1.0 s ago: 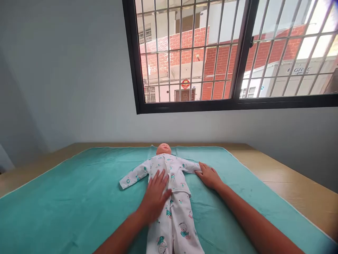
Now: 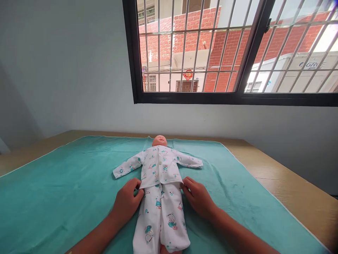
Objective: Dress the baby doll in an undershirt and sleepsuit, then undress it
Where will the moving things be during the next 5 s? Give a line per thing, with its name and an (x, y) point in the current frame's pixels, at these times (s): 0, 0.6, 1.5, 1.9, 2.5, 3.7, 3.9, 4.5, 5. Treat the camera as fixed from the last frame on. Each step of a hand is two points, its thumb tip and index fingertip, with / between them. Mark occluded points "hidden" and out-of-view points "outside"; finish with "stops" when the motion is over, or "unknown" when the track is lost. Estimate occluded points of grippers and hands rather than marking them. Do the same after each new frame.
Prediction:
left hand: (140, 187)/(140, 190) (144, 188)/(148, 183) (151, 194)/(159, 190) (154, 197)/(160, 183) (156, 195)/(161, 182) (157, 196)/(162, 182) (156, 196)/(162, 182) (156, 197)/(161, 182) (149, 191)/(155, 184)
right hand: (182, 184)/(185, 192) (183, 186)/(177, 178) (182, 191)/(172, 179) (180, 196)/(168, 189) (180, 194)/(170, 187) (182, 190)/(177, 186) (184, 185)/(183, 187) (181, 193)/(185, 197) (183, 191)/(181, 188)

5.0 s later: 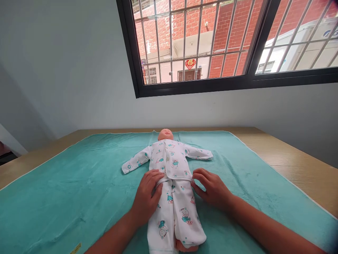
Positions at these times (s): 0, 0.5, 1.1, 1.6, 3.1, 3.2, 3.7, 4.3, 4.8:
left hand: (160, 185)/(165, 177) (161, 185)/(164, 179) (165, 182)/(169, 177) (167, 177)/(169, 181) (168, 187)/(175, 181) (168, 187)/(175, 182) (146, 170)/(149, 165) (128, 168)/(126, 168) (126, 165)/(125, 170)
right hand: (194, 183)/(192, 180) (195, 185)/(182, 176) (193, 184)/(180, 175) (192, 184)/(180, 175) (194, 183)/(185, 179) (194, 183)/(185, 179) (201, 175)/(201, 179) (206, 159)/(210, 157) (208, 154)/(212, 160)

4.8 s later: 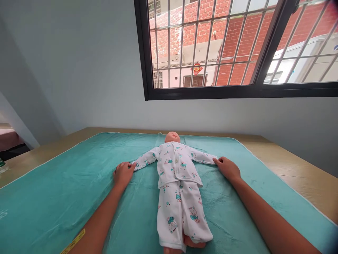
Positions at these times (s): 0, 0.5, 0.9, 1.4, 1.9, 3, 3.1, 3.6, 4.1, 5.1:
left hand: (134, 163)/(132, 168) (127, 159)/(125, 162) (127, 161)/(124, 162) (139, 162)/(138, 155) (147, 168)/(148, 157) (155, 173)/(156, 163) (155, 173)/(156, 164) (149, 174)/(150, 166) (142, 169)/(143, 171) (158, 183)/(160, 170)
right hand: (213, 158)/(217, 165) (220, 155)/(222, 160) (220, 156)/(222, 160) (207, 158)/(206, 153) (203, 162)/(203, 152) (193, 168)/(190, 155) (193, 168)/(190, 155) (207, 166)/(209, 156) (228, 170)/(229, 162) (218, 149)/(218, 148)

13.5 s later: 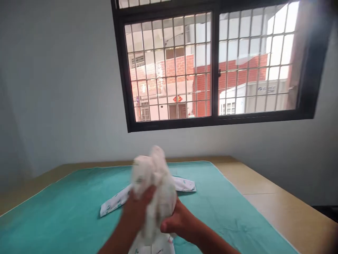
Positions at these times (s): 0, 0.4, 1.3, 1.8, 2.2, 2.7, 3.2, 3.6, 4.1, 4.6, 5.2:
white baby shirt with teal print: (161, 201) (161, 201) (161, 201) (161, 201) (151, 197) (151, 194) (154, 193) (154, 194) stops
crumpled white baby garment: (154, 192) (216, 183) (227, 215) (231, 223) stops
left hand: (150, 187)/(147, 183) (150, 184)/(155, 183) (132, 195)/(136, 194) (133, 195)/(136, 195) (139, 197)/(134, 209) (138, 196)/(133, 210) (142, 199)/(147, 193) (142, 199)/(147, 195) (141, 200)/(146, 197) stops
right hand: (163, 225)/(159, 177) (209, 171)/(205, 169) (212, 204)/(220, 210) (181, 194)/(190, 201) (148, 185)/(151, 191) (146, 199)/(151, 200) (146, 200)/(149, 202) (149, 208)/(150, 206) (152, 212)/(151, 206) (149, 200)/(152, 200) (151, 205)/(151, 202)

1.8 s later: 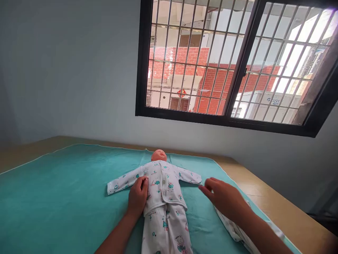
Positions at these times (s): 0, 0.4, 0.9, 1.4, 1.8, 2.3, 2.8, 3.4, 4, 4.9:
white baby shirt with teal print: (162, 184) (158, 183) (159, 180) (162, 180) (161, 181) (160, 180) (159, 181) (159, 181) (160, 183) (157, 178)
left hand: (147, 179)/(149, 180) (152, 182)/(147, 193) (153, 181)/(148, 193) (157, 184)/(161, 179) (156, 185)/(160, 181) (156, 185)/(160, 183) (157, 186)/(160, 184) (157, 186)/(160, 185) (157, 177)/(159, 174) (159, 160)/(160, 160)
right hand: (202, 186)/(210, 194) (162, 171)/(163, 178) (160, 185)/(164, 186) (160, 186)/(161, 188) (163, 194)/(162, 192) (166, 198)/(164, 192) (162, 187)/(164, 186) (165, 191)/(164, 189) (165, 186)/(165, 192) (160, 160)/(160, 160)

